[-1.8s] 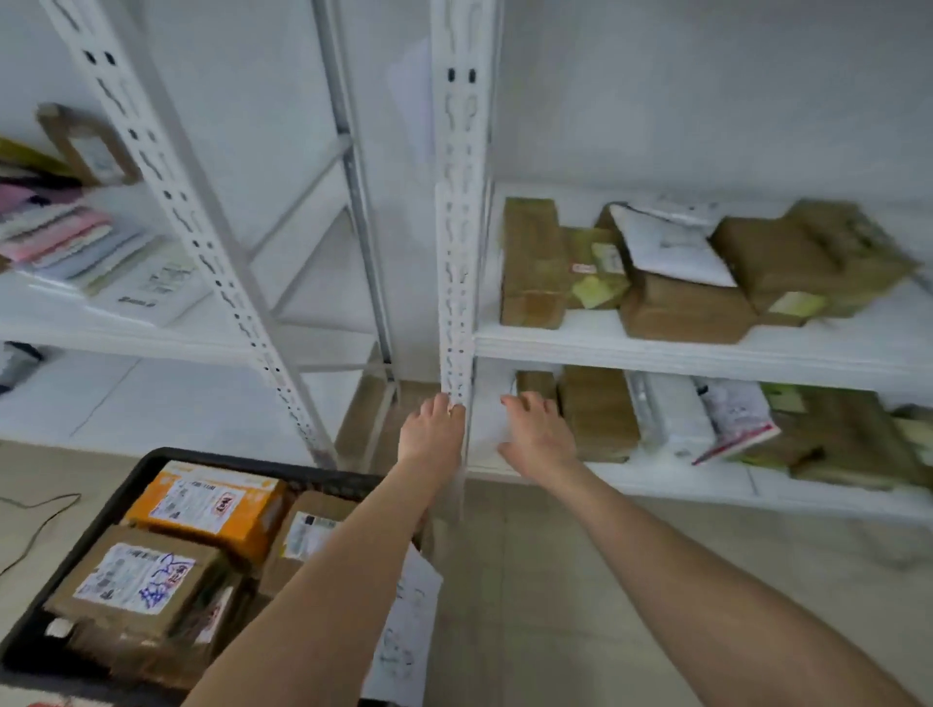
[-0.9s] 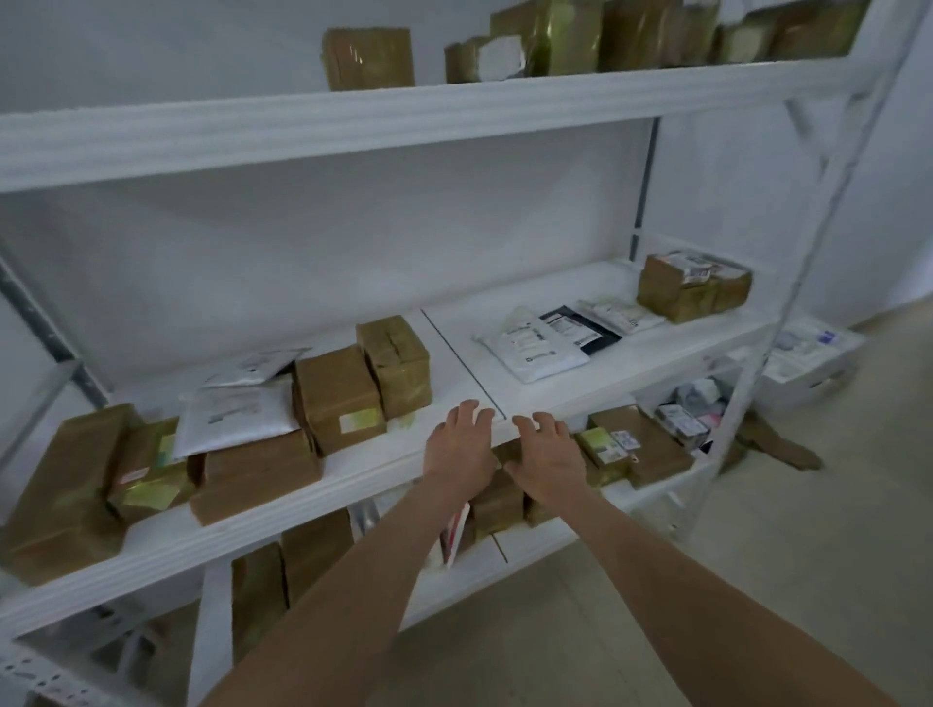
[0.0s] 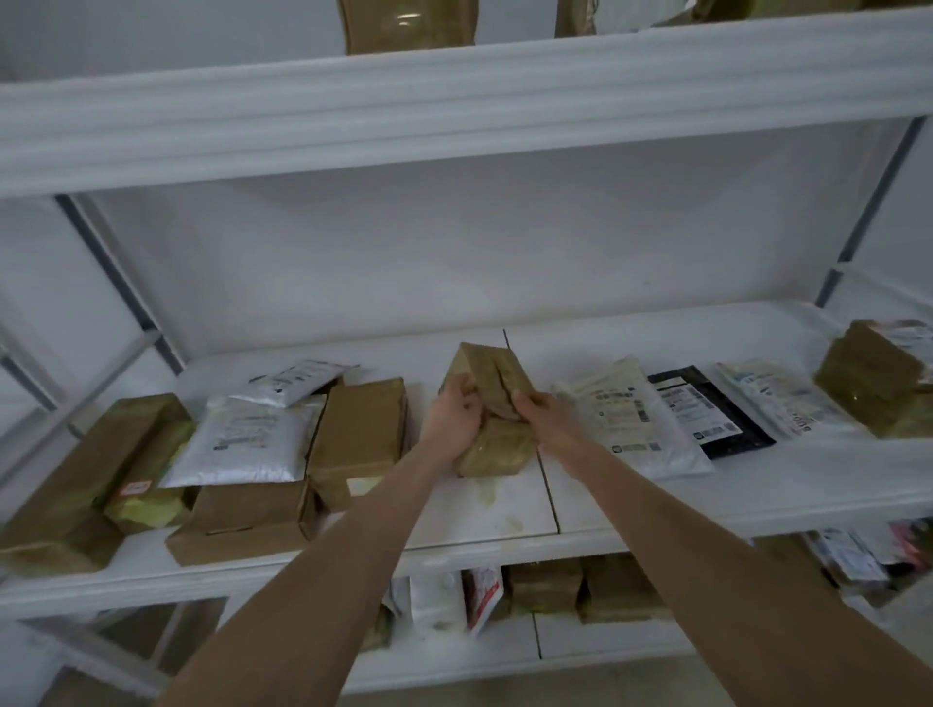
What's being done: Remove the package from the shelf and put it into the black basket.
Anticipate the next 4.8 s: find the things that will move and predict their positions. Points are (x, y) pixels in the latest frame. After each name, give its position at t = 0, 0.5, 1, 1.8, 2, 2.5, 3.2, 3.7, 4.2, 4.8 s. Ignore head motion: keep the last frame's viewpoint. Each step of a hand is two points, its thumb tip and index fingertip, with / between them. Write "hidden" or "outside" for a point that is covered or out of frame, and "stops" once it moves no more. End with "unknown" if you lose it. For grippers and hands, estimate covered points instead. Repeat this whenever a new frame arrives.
taped cardboard box with white label: (490, 408) (513, 397) (537, 364) (537, 399) (523, 428) (532, 481) (509, 459) (510, 424) (468, 445) (166, 579)
left hand: (477, 398)/(468, 378) (493, 413)/(465, 409) (468, 417)/(491, 386) (486, 411)/(494, 402) (481, 383)/(427, 364) (492, 461)/(469, 427) (486, 456)/(467, 460) (487, 457)/(472, 415) (443, 495)/(422, 449) (83, 656)/(78, 624)
right hand: (502, 386)/(508, 407) (547, 419)/(552, 406) (575, 374)/(558, 396) (569, 413)/(559, 406) (562, 439)/(550, 394) (551, 448)/(579, 408) (539, 448)/(558, 446) (547, 460)/(548, 416) (496, 453)/(506, 425) (181, 593)/(208, 553)

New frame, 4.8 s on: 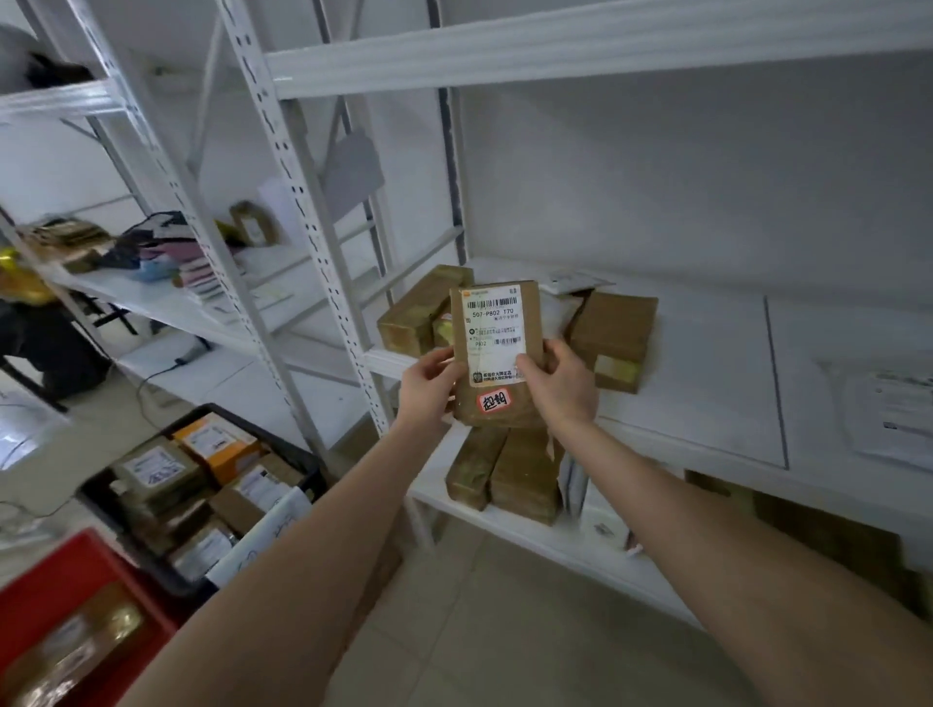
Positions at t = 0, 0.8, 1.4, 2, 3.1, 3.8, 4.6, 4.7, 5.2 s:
taped cardboard box with white label: (499, 351) (241, 474) (193, 531) (193, 542) hidden hidden hidden hidden hidden
cardboard box with blue-marked label: (614, 338) (614, 338) (614, 338) (614, 338) (614, 338) (611, 336) (737, 306) (748, 304) (746, 321)
left hand: (466, 363)/(460, 350) (205, 493)/(201, 480) (146, 529)/(133, 523) (160, 534)/(150, 527) (399, 379)/(415, 350) (588, 331)/(580, 317) (674, 294)/(692, 284) (686, 274)/(699, 290) (708, 295)/(721, 290)
right hand: (520, 352)/(529, 343) (250, 457)/(258, 453) (199, 512)/(208, 494) (210, 516)/(224, 488) (429, 383)/(445, 354) (617, 349)/(666, 341) (746, 345)/(762, 331) (770, 358)/(773, 334) (811, 323)/(797, 326)

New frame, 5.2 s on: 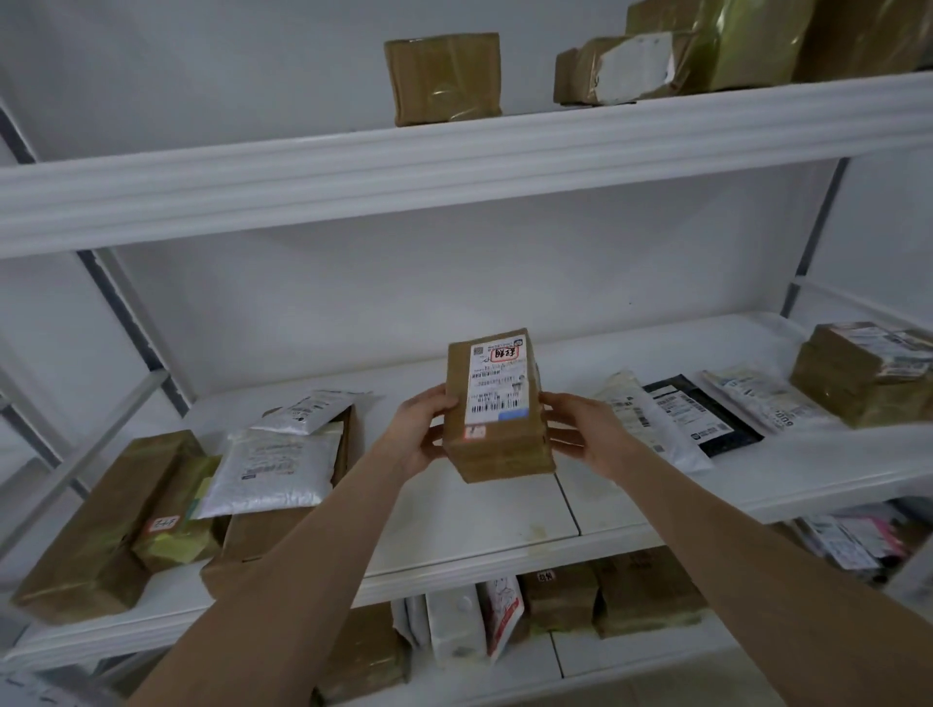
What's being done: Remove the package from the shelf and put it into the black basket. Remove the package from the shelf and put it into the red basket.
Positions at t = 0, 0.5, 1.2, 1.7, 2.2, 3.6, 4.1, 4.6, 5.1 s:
cardboard box with blue-marked label: (497, 405) (486, 424) (469, 385) (474, 412) (471, 427) outside outside outside outside
left hand: (456, 402)/(465, 392) (460, 399)/(422, 380) (435, 394)/(431, 411) (430, 398)/(436, 409) (436, 433)/(434, 422) outside outside outside outside
right hand: (545, 402)/(536, 405) (511, 436)/(514, 400) (483, 409)/(499, 429) (509, 414)/(506, 417) (504, 429)/(502, 413) outside outside outside outside

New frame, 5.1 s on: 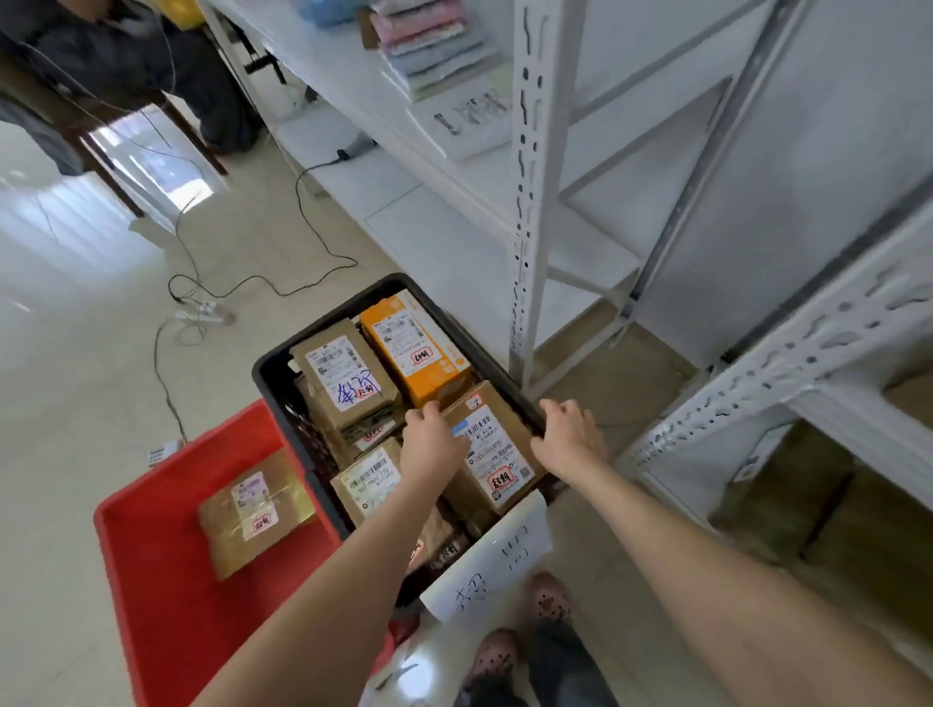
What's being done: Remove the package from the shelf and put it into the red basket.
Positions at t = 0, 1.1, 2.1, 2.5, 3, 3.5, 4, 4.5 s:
left hand: (462, 438)/(433, 405) outside outside outside outside outside outside outside
right hand: (534, 434)/(543, 396) outside outside outside unknown

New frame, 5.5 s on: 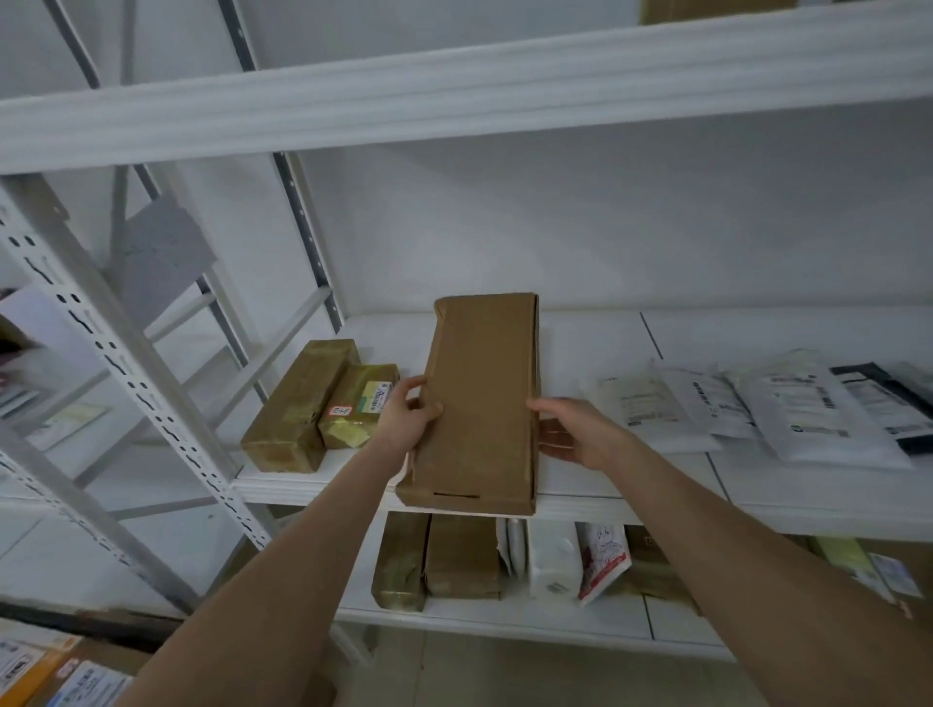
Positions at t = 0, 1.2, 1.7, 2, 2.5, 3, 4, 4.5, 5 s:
long flat cardboard box: (478, 402) (504, 408) (470, 393) (482, 419) (423, 482) (251, 651) outside outside outside
left hand: (441, 403)/(424, 379) (439, 440)/(439, 392) (454, 348)/(463, 270) (450, 398)/(434, 368) (375, 521)/(346, 509) outside outside outside outside
right hand: (520, 405)/(526, 413) (554, 415)/(562, 392) (519, 384)/(512, 334) (511, 381)/(489, 329) (480, 495)/(472, 478) (318, 637)/(311, 625) outside outside outside

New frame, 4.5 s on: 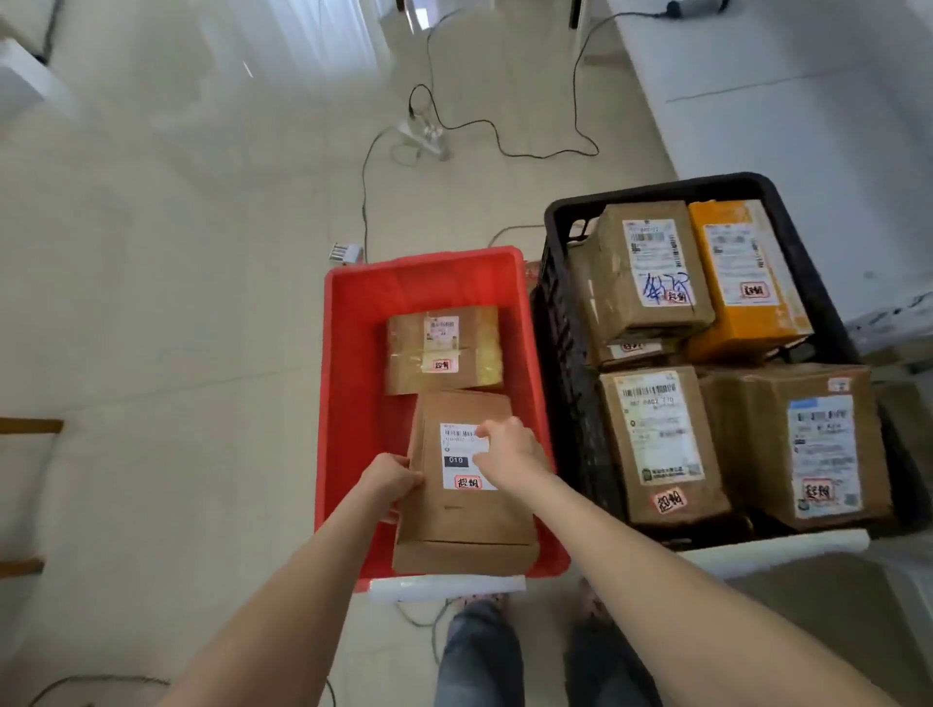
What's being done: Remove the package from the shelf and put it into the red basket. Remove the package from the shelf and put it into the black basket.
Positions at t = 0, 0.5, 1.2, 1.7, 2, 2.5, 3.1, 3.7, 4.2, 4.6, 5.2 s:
long flat cardboard box: (465, 481) (472, 463) (456, 431) (436, 469) (450, 474) (450, 488) (476, 505) (476, 505) hidden hidden hidden
left hand: (422, 479)/(409, 466) (440, 484)/(429, 457) (414, 449)/(407, 411) (413, 438)/(439, 416) (415, 469)/(430, 431) (420, 482)/(423, 439) (464, 437)/(466, 380) (854, 590)/(925, 486) unknown
right hand: (484, 450)/(477, 424) (468, 471)/(467, 450) (475, 449)/(496, 399) (480, 444)/(473, 401) (482, 471)/(472, 431) (485, 474)/(476, 432) (516, 437)/(517, 385) outside unknown

